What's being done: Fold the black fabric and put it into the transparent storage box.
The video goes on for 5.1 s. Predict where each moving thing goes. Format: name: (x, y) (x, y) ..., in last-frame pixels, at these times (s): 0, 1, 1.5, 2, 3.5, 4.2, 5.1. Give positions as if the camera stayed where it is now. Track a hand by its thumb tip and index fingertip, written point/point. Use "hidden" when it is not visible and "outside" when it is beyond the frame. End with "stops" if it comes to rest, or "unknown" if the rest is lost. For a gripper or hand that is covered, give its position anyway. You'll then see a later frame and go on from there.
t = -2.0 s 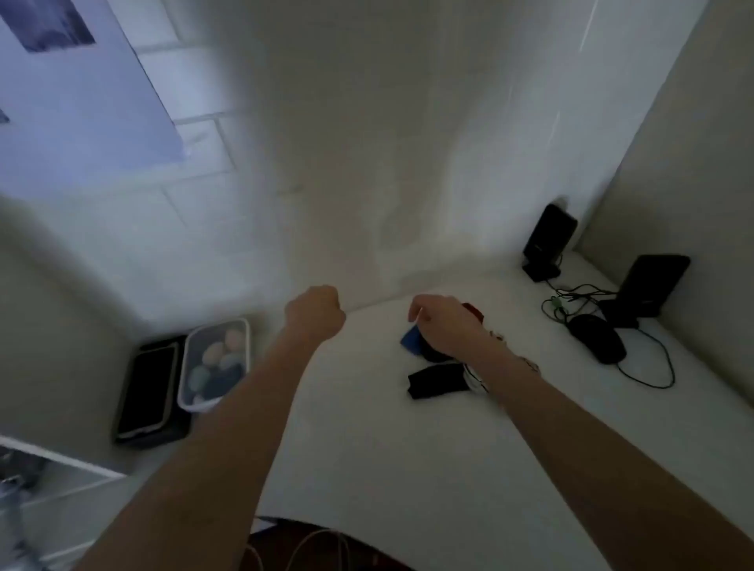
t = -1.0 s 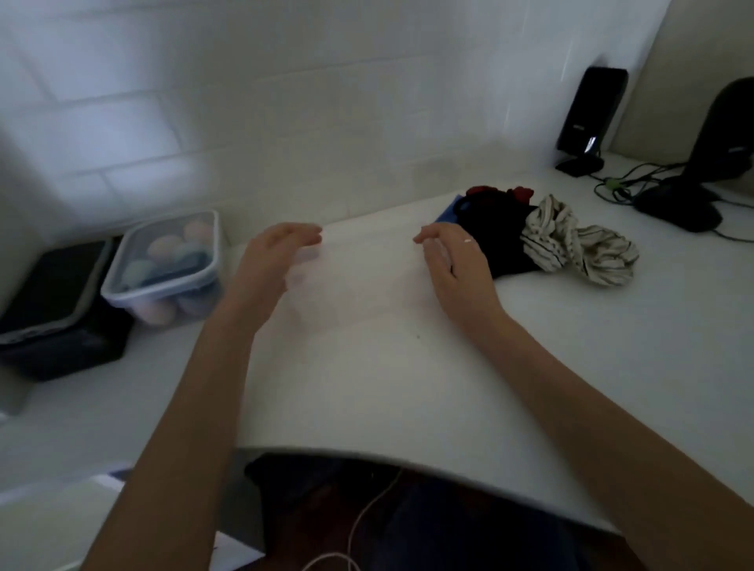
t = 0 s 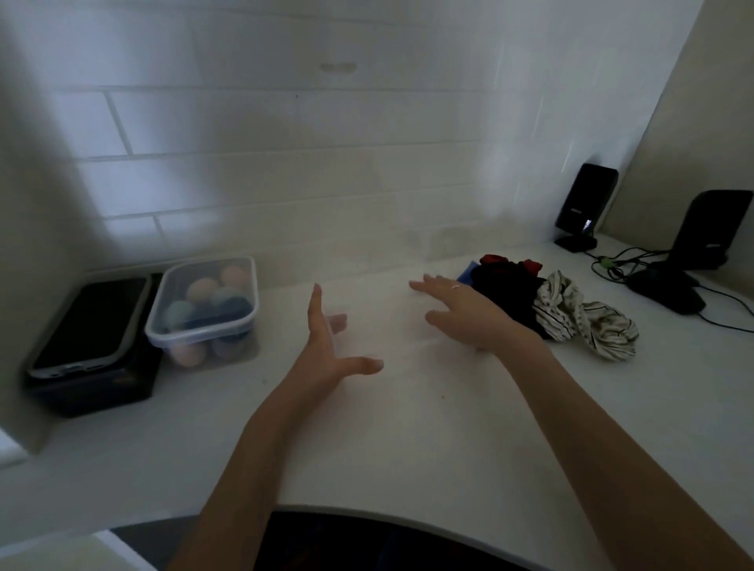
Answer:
transparent storage box with hinged lid: (397, 332) (412, 341) stops
black fabric band: (515, 326) (496, 327) (465, 254) (396, 273) (384, 288) (395, 282) (360, 349)
left hand: (383, 366)/(321, 289) (361, 343)/(351, 298) (372, 334)/(355, 297) (400, 283)/(401, 276) (399, 297)/(395, 261) (387, 272)/(363, 243) (352, 249)/(363, 290)
right hand: (425, 312)/(409, 280) (489, 330)/(486, 316) (475, 223)/(467, 233) (408, 250)/(390, 256) (409, 277)/(385, 256) (406, 268)/(398, 247) (366, 347)/(361, 331)

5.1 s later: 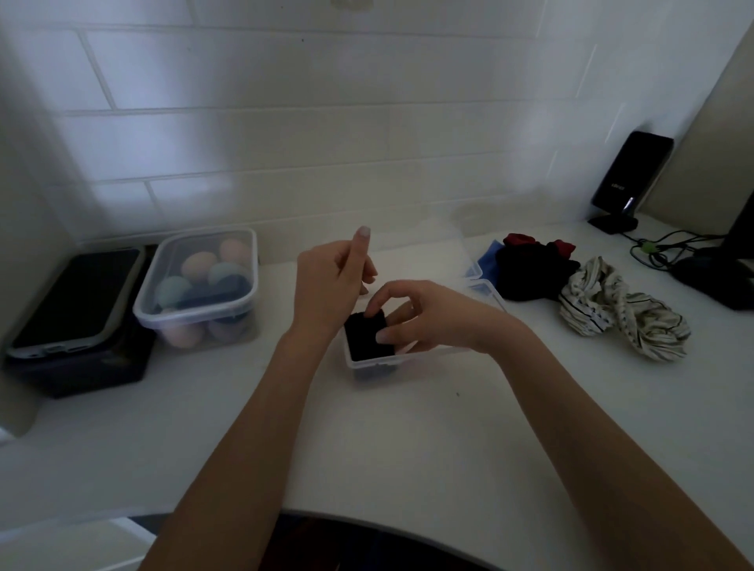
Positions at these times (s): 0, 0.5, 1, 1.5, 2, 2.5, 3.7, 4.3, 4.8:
black fabric band: (368, 338) (369, 349) (370, 350) (384, 345) stops
black fabric band: (533, 266) (533, 266) (533, 266) (533, 266) (526, 246) (468, 210) (419, 195) (424, 207) (424, 211)
left hand: (361, 225)/(373, 272) (366, 229)/(377, 275) (369, 234)/(377, 272) (384, 240)/(386, 278) (390, 247)/(387, 282) (475, 232)/(473, 204) (402, 207)/(415, 202) (421, 215)/(439, 203) (425, 202)/(437, 200)
right hand: (375, 336)/(369, 318) (368, 345)/(352, 324) (363, 353)/(354, 328) (507, 243)/(494, 234) (532, 227)/(512, 218) (485, 185)/(476, 162) (428, 212)/(420, 197) (424, 200)/(429, 215) (418, 206)/(437, 214)

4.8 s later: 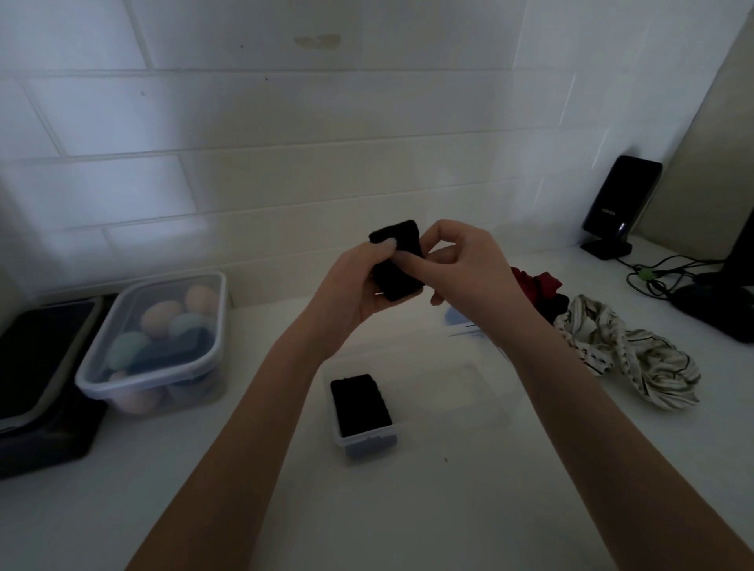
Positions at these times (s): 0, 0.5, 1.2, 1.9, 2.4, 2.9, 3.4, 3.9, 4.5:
black fabric band: (397, 260) (410, 277) (401, 286) (393, 383) (391, 397) (403, 395) stops
black fabric band: (554, 306) (554, 306) (554, 306) (554, 306) (554, 306) (554, 306) (501, 323) (469, 269) (419, 290)
left hand: (400, 247)/(414, 243) (401, 241)/(431, 256) (380, 236)/(389, 268) (400, 251)/(400, 289) (407, 263)/(401, 295) (407, 263)/(397, 294) (410, 266)/(398, 297) (463, 297)/(436, 228) (449, 286)/(441, 256)
right hand: (393, 251)/(414, 258) (415, 229)/(413, 253) (400, 237)/(401, 265) (393, 378)/(393, 350) (394, 410)/(377, 373) (394, 385)/(388, 361) (494, 347)/(497, 343) (464, 224)/(478, 255) (417, 257)/(417, 255)

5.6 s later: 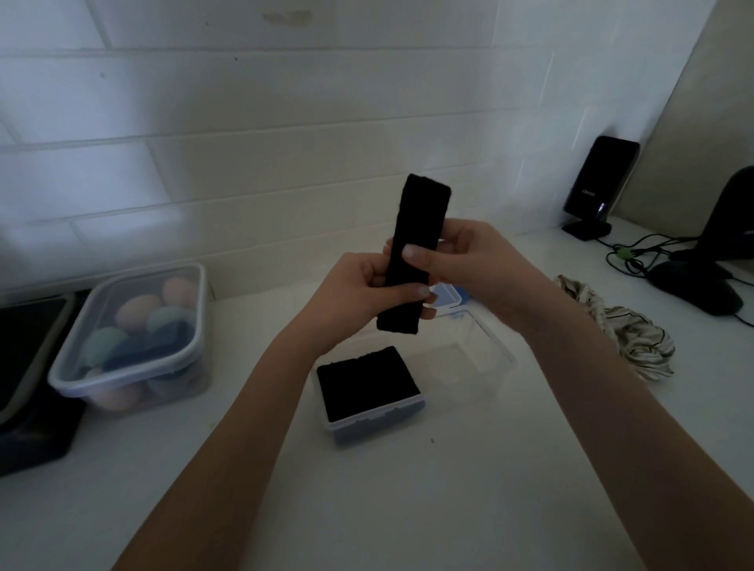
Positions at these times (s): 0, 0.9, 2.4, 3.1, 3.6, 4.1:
black fabric band: (413, 254) (389, 250) (410, 255) (415, 288) (429, 356) (430, 373)
left hand: (426, 290)/(433, 278) (358, 229)/(369, 232) (387, 258)/(414, 245) (430, 299)/(427, 278) (414, 263)/(407, 290) (423, 287)/(399, 314)
right hand: (399, 252)/(395, 240) (385, 276)/(370, 263) (402, 240)/(402, 222) (410, 254)/(407, 248) (420, 327)/(416, 319) (418, 350)/(410, 348)

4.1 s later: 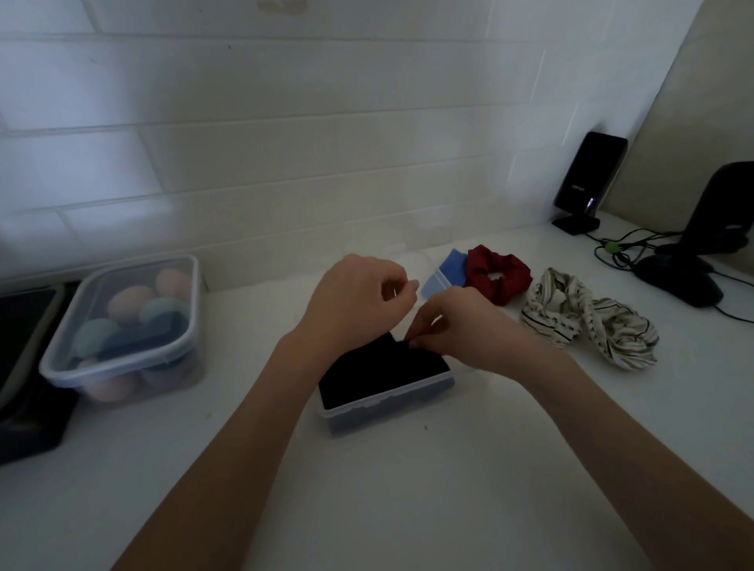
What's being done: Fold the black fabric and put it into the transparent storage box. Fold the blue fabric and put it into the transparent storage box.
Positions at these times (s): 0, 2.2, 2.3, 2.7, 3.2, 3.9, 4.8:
blue fabric band: (448, 272) hidden (457, 268) (486, 242) (441, 268) (419, 277) (424, 284)
left hand: (417, 278)/(394, 305) (425, 310)/(422, 312) (425, 306)/(423, 311) (416, 261)/(418, 231) (461, 271)/(457, 268) (412, 246)/(436, 248) (434, 307)/(421, 223)

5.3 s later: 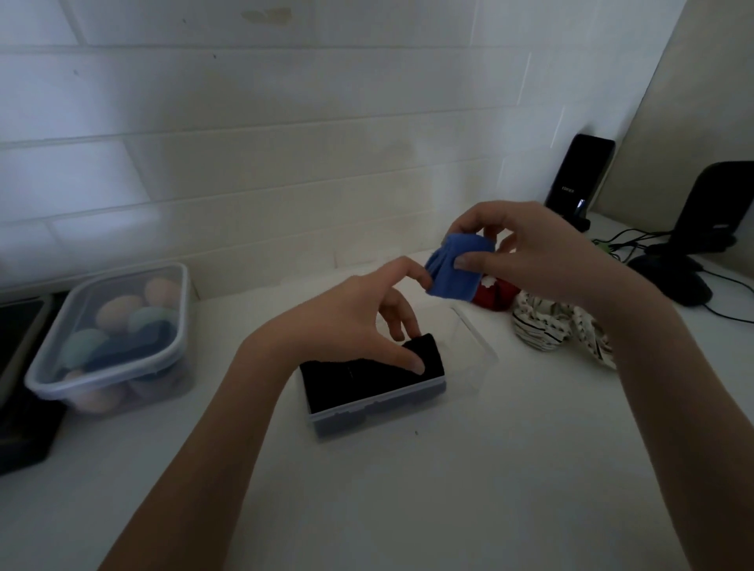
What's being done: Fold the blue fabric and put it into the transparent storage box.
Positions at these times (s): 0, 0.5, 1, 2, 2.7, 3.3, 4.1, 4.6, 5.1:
black fabric band: (421, 359) (419, 360) (416, 366) (413, 379) (405, 371) (405, 371) (404, 370) (409, 369) (408, 374)
blue fabric band: (457, 267) (456, 297) (455, 317) (448, 375) (448, 371) stops
left hand: (433, 364)/(436, 289) (413, 340)/(418, 322) (414, 353)/(434, 366) (412, 347)/(418, 358) (393, 346)/(410, 348) (365, 371)/(386, 349) (389, 382)/(393, 349) (390, 377)/(407, 343) (378, 374)/(397, 342)
right hand: (453, 256)/(444, 240) (448, 294)/(441, 275) (461, 337)/(454, 309) (444, 373)/(431, 358) (426, 375)/(409, 333) (437, 362)/(408, 325) (408, 397)/(403, 342) (415, 393)/(407, 341) (413, 390)/(399, 362)

